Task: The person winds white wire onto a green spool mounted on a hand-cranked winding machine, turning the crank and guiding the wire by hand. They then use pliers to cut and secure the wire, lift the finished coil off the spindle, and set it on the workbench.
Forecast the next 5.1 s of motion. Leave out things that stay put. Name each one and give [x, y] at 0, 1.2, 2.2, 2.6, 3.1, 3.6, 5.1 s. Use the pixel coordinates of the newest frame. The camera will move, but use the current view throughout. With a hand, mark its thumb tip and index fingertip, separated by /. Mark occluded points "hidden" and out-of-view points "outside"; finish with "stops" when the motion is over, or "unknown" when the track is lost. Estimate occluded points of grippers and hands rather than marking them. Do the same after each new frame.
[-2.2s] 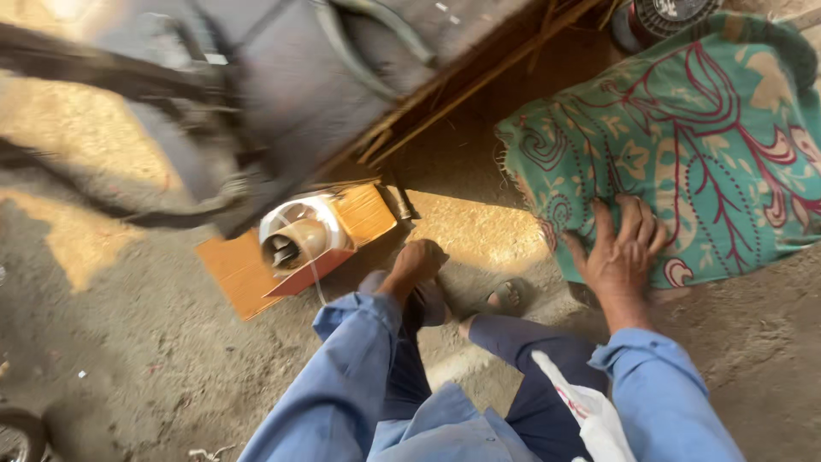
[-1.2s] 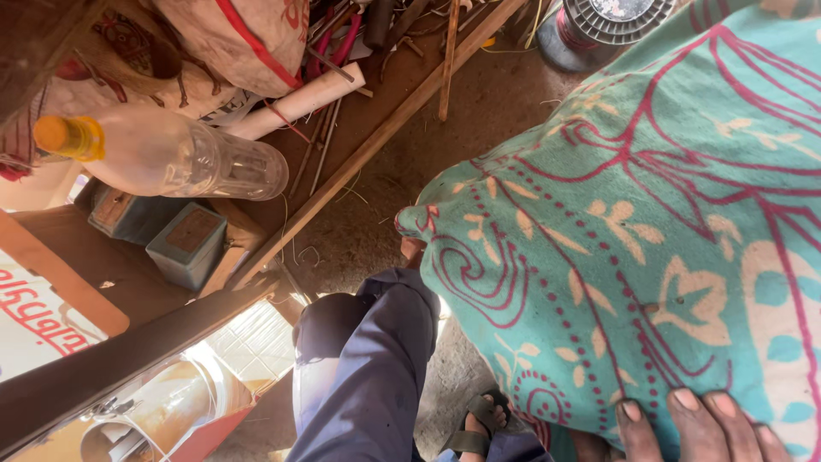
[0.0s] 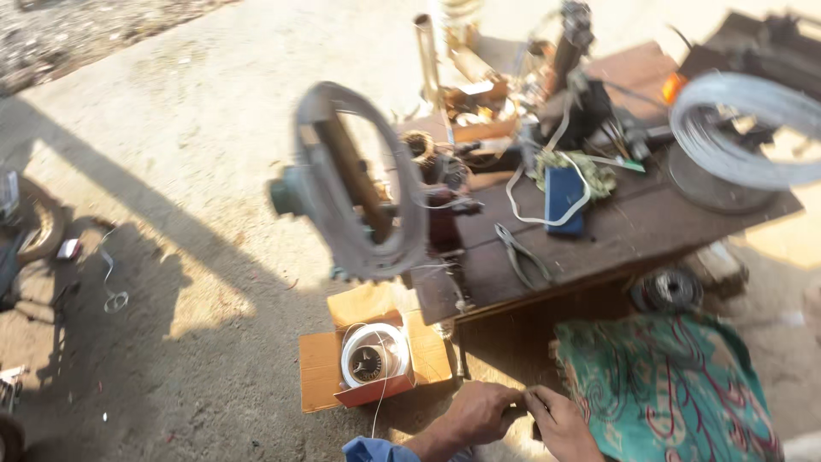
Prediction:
short piece of white tie wire: hidden [394, 306] [396, 275] [389, 275] [380, 278] [381, 273] [375, 276]
left hand: [523, 412]/[525, 402] [370, 306]/[365, 307] [375, 250]/[389, 227] [374, 254]/[387, 238] [381, 259]/[393, 235] [382, 261]/[388, 232] [392, 251]/[395, 242]
right hand: [526, 397]/[523, 401] [437, 327]/[434, 328] [396, 284]/[402, 284] [388, 288]/[394, 289] [383, 284]/[389, 279] [383, 282]/[388, 274] [359, 304]/[360, 296]

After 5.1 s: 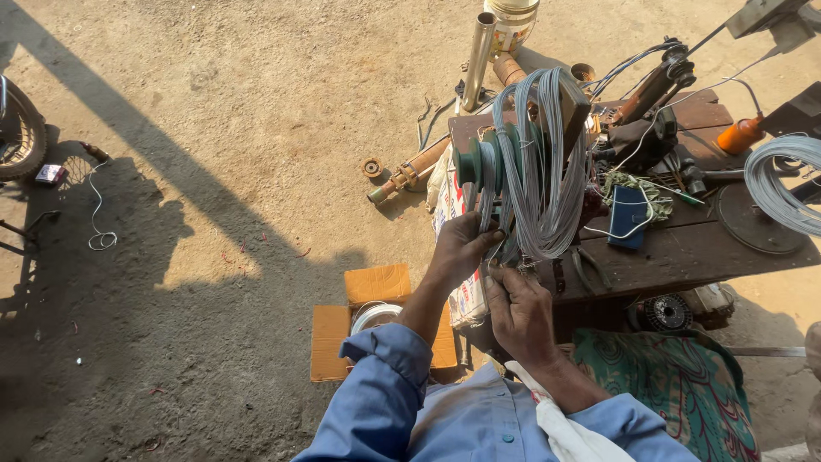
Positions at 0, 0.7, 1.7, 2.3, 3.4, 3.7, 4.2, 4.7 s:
metal pliers with dark green handles: [586, 266] [586, 266] [580, 254] [572, 322] [515, 285] [516, 282] [515, 273] [508, 263]
short piece of white tie wire: [493, 257] [475, 259] [477, 263] [486, 246] [496, 310] [499, 309] [499, 308] [493, 312]
left hand: [500, 235]/[501, 228] [491, 234]/[492, 224] [485, 256]/[454, 219] [490, 260]/[480, 250] [492, 263]/[493, 247] [493, 266]/[492, 250] [493, 265]/[493, 249] [486, 257]/[483, 253]
right hand: [491, 280]/[488, 273] [493, 298]/[477, 282] [567, 277]/[581, 264] [567, 334]/[562, 340] [513, 305]/[499, 306] [514, 295]/[499, 290] [512, 285]/[499, 292] [502, 281]/[495, 287]

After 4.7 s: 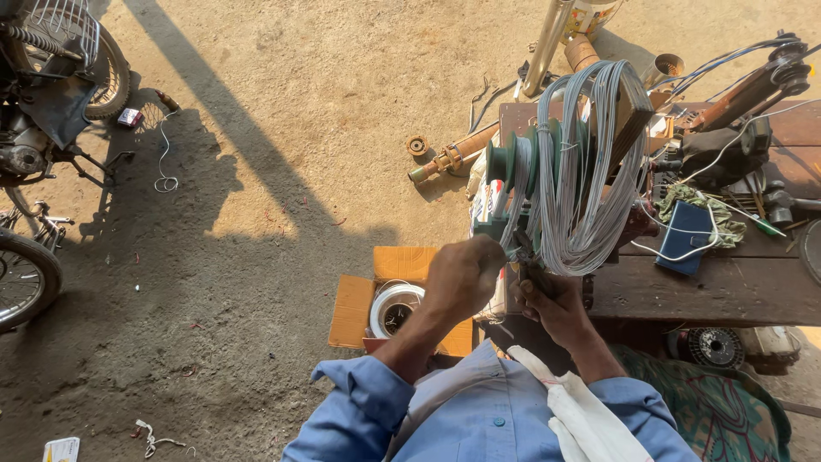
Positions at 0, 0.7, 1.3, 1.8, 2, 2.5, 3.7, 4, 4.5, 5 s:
metal pliers with dark green handles: [534, 269] [607, 343] [620, 297] [618, 290] stops
short piece of white tie wire: [502, 321] hidden hidden [524, 326] [563, 308] [539, 316] [566, 295] [562, 305] [542, 308] [548, 285]
left hand: [505, 262]/[503, 258] [516, 256]/[509, 227] [508, 241]/[506, 223] [501, 282]/[517, 275] [525, 296]/[547, 287] [529, 300]/[535, 306] [537, 255]/[523, 251] [529, 255]/[527, 243] [530, 264]/[532, 259] [538, 271]/[539, 244]
right hand: [523, 288]/[515, 291] [599, 355]/[591, 352] [603, 298]/[612, 313] [542, 344]/[535, 318] [522, 330]/[501, 312] [544, 330]/[593, 301] [583, 310]/[574, 296] [566, 300]/[556, 289] [564, 294]/[555, 289] [565, 274]/[565, 261]

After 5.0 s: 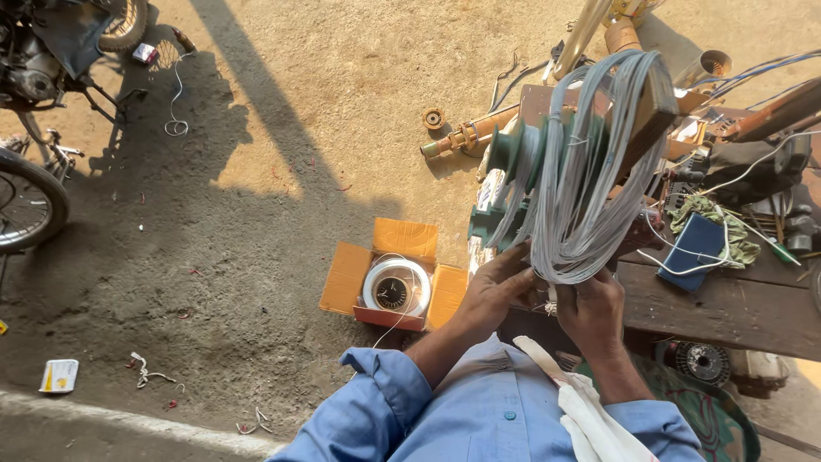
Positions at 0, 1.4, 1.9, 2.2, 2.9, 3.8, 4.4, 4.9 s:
short piece of white tie wire: [539, 285] hidden hidden hidden [541, 298] [531, 298] [504, 302] [494, 302]
left hand: [531, 270]/[537, 241] [531, 272]/[530, 254] [534, 261]/[526, 246] [532, 266]/[524, 251] [534, 265]/[521, 255] [521, 266]/[520, 253] [518, 267]/[516, 263] [504, 276]/[508, 258]
right hand: [559, 276]/[560, 262] [563, 270]/[562, 271] [566, 274]/[563, 268] [571, 282]/[568, 276] [558, 306]/[551, 296] [544, 318]/[537, 316] [568, 322]/[563, 322] [584, 315]/[608, 302]

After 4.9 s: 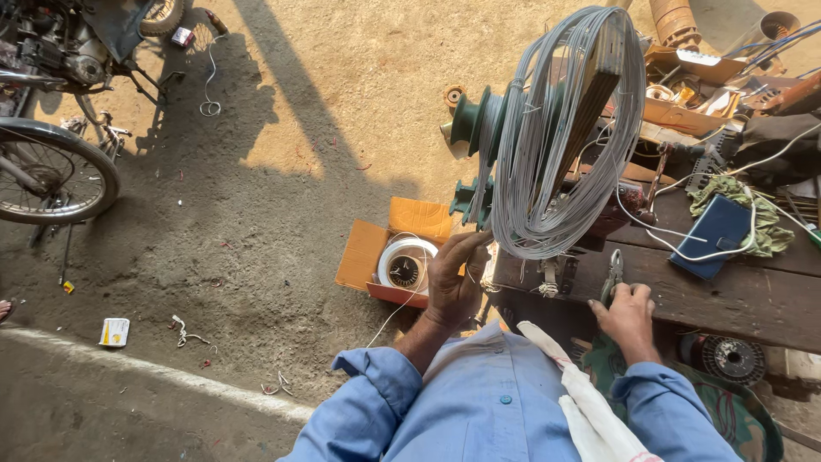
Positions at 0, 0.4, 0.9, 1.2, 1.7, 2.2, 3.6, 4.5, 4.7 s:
metal pliers with dark green handles: [613, 278] [580, 333] [514, 275] [518, 271] [528, 314] [640, 316] hidden [611, 273] [611, 273]
left hand: [484, 250]/[488, 232] [491, 268]/[481, 251] [479, 266]/[476, 256] [482, 273]/[477, 262] [484, 308]/[484, 300] [566, 353]/[558, 353] [477, 241]/[445, 180] [519, 224]/[526, 169] [526, 198]/[533, 161]
right hand: [588, 297]/[614, 284] [587, 369]/[572, 353] [532, 303]/[519, 285] [535, 292]/[529, 290] [548, 342]/[552, 340] [619, 327]/[622, 343] [567, 241]/[588, 201] [539, 245]/[559, 227] [536, 243]/[549, 229]

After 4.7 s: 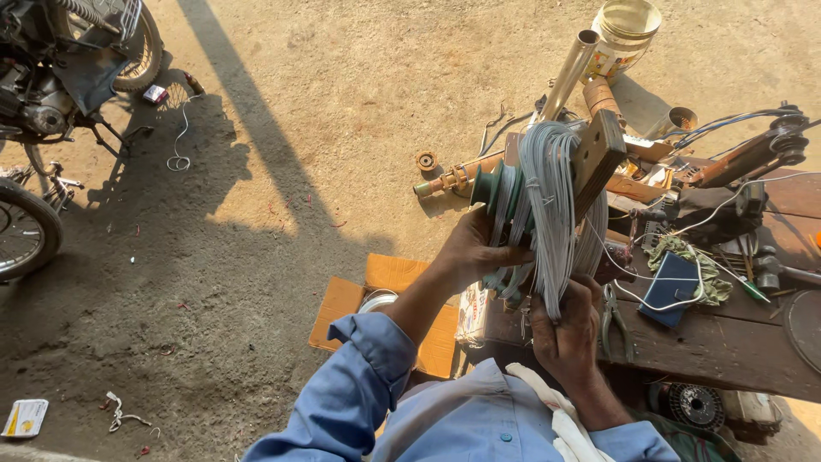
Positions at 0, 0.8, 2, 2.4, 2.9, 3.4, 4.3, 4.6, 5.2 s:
metal pliers with dark green handles: [614, 321] [618, 320] [637, 295] [604, 270] [608, 271] [583, 280] [595, 273] [591, 264] [656, 267]
large coil of white wire: [554, 216] [531, 232] [540, 232] [533, 231] stops
left hand: [530, 257]/[531, 225] [454, 208]/[467, 202] [504, 234]/[514, 212] [513, 239]/[520, 219] [506, 242]/[500, 222] [510, 243]/[516, 225] [503, 236]/[506, 216] [501, 235]/[512, 222] [498, 232]/[488, 216]
right hand: [540, 298]/[552, 285] [622, 315]/[641, 321] [643, 371]/[601, 298] [607, 324]/[576, 281] [615, 299]/[570, 268] [569, 336]/[551, 294] [590, 326]/[571, 295] [599, 325]/[574, 282] [682, 340]/[641, 266]

